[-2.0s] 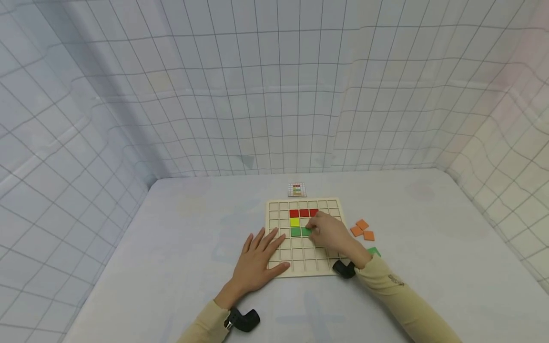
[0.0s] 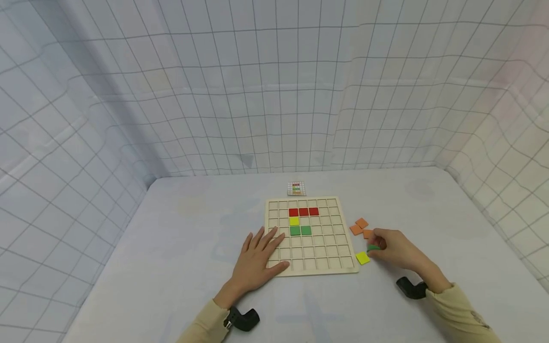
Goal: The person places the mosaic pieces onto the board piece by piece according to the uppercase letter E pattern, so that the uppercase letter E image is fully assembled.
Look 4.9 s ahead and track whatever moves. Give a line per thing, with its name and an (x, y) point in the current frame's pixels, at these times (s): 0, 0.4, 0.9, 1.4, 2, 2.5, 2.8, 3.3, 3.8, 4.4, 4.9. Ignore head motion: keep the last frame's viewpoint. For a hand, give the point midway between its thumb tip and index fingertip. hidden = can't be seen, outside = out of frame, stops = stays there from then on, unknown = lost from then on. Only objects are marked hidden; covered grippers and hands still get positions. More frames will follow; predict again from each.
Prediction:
green square tile: (373, 248) (354, 236) (321, 230) stops
yellow square tile: (363, 258) (363, 258) (363, 258) (363, 258) (363, 258) (363, 258) (363, 258) (361, 254) (361, 249) (326, 239) (298, 242)
right hand: (360, 250) (345, 236) (314, 230) (309, 228) (312, 230) (331, 246) (347, 259) (350, 257) (350, 251) (316, 243) (291, 240)

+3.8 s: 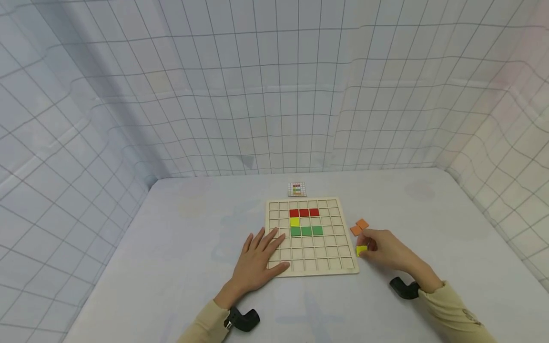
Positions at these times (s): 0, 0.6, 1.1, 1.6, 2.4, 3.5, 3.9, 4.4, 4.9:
yellow square tile: (361, 250) (327, 240) (299, 243) stops
orange square tile: (370, 235) (370, 235) (370, 235) (370, 235) (370, 235) (368, 237) (369, 242) (366, 243) (339, 241)
right hand: (351, 251) (317, 244) (292, 241) (290, 241) (294, 250) (359, 240) (359, 244) (356, 244) (329, 243)

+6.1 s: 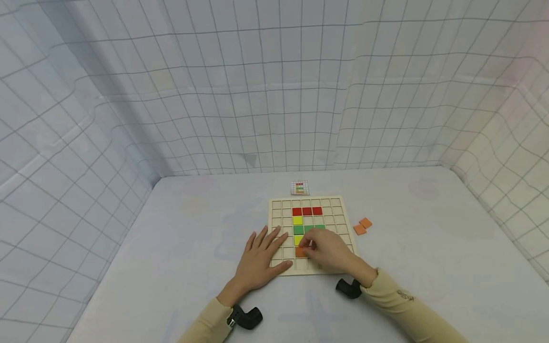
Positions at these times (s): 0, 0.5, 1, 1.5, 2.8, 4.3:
orange square tile: (359, 229) (359, 229) (359, 229) hidden (368, 245) (312, 251)
right hand: (293, 249) (293, 252) (297, 255) (322, 242) (355, 246) (304, 250)

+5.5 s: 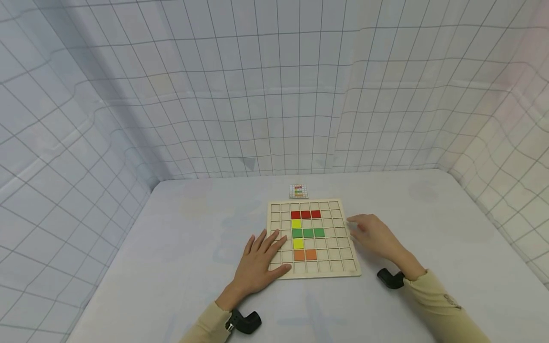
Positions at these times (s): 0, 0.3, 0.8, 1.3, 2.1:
orange square tile: (363, 226) (363, 226) (366, 235) (364, 239) hidden
right hand: (340, 227) (349, 229) (355, 236) (351, 241) unknown

